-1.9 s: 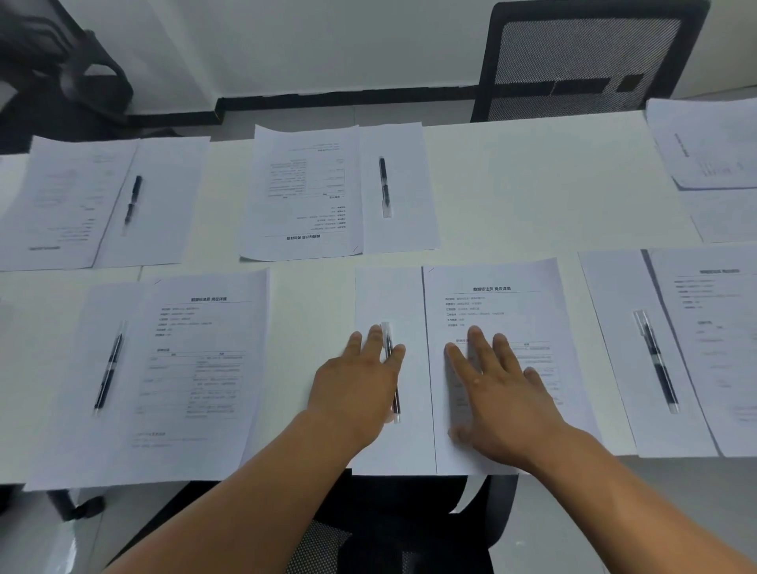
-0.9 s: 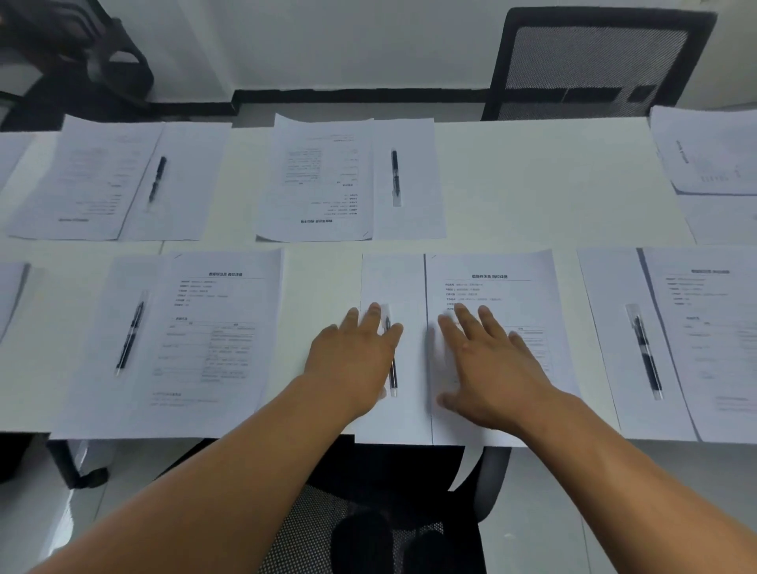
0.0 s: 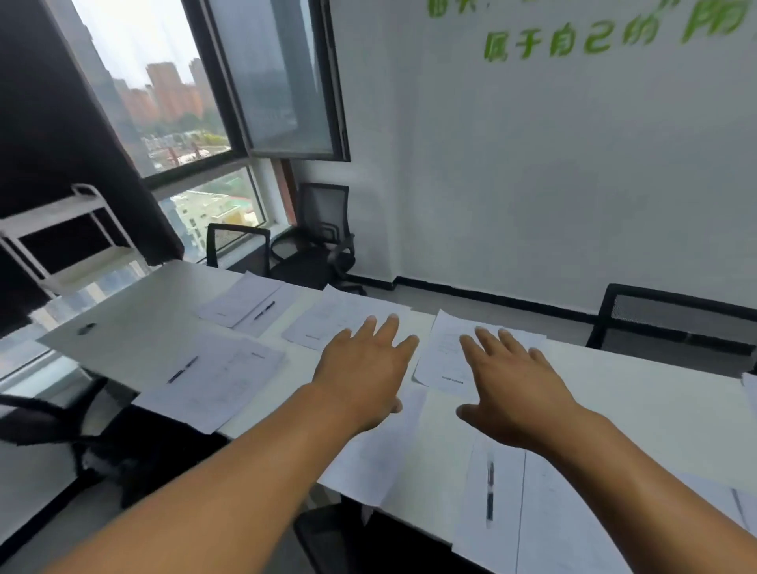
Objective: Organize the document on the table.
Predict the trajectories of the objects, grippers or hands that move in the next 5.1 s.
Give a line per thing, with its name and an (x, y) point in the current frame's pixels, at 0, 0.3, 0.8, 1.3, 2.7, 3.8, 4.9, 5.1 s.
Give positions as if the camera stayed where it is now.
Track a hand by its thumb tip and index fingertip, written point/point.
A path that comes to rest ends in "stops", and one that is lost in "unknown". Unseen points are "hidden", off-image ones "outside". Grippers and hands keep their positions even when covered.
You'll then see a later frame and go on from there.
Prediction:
printed document: (381, 456) (381, 456) (381, 456) (381, 456) (381, 456) (376, 444) stops
blank white sheet: (335, 471) (335, 471) (335, 471) (335, 471) (335, 471) (303, 396) (311, 404) (311, 406)
left hand: (399, 396)/(415, 325) (329, 366)/(347, 280) (193, 382)/(211, 291) (221, 366)/(244, 294) (289, 416)/(321, 387) (308, 437)/(338, 403) stops
right hand: (454, 404)/(463, 329) (394, 374)/(408, 296) (247, 384)/(270, 298) (278, 361)/(300, 293) (332, 427)/(353, 392) (329, 452)/(355, 410) stops

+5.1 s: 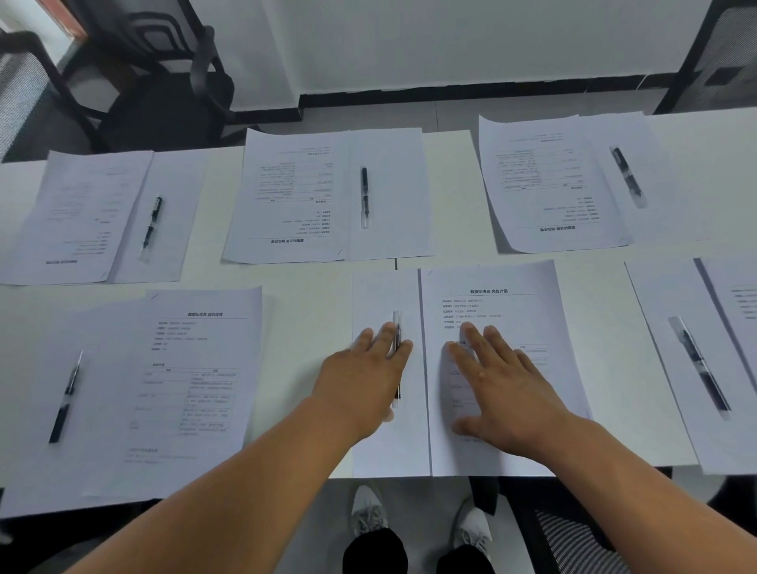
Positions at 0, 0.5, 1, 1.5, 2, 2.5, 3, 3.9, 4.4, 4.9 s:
printed document: (502, 368) (503, 371) (489, 347) (489, 347) (489, 347) (489, 347) (489, 347) (489, 347) (489, 347) hidden
blank white sheet: (389, 375) (389, 376) (378, 352) stops
left hand: (386, 401)/(409, 331) (384, 404)/(407, 331) (395, 381)/(419, 289) (376, 382)/(373, 183) unknown
right hand: (451, 419)/(451, 334) (451, 420)/(452, 336) (468, 370)/(474, 289) (460, 339)/(463, 163) unknown

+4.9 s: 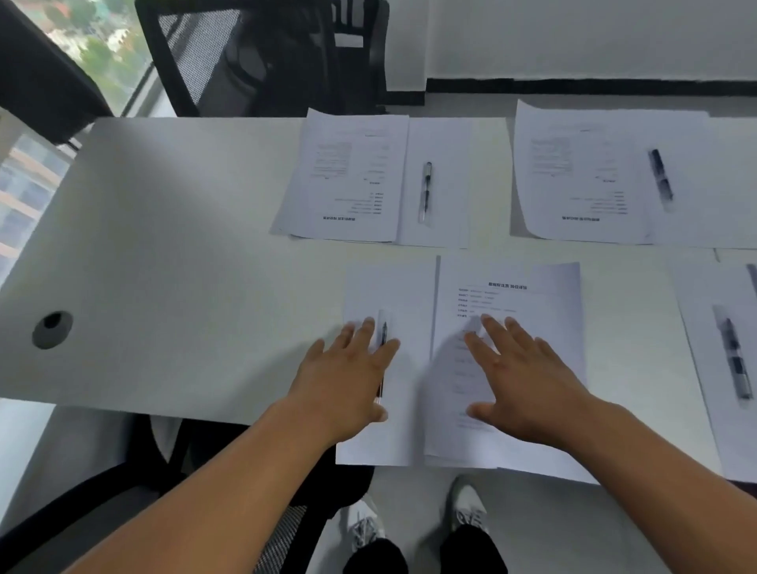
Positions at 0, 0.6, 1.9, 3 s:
printed document: (509, 365) (509, 360) (507, 360) (493, 357)
right hand: (463, 404)/(470, 323) (456, 402)/(462, 321) (455, 402)/(460, 321) (444, 399)/(447, 316)

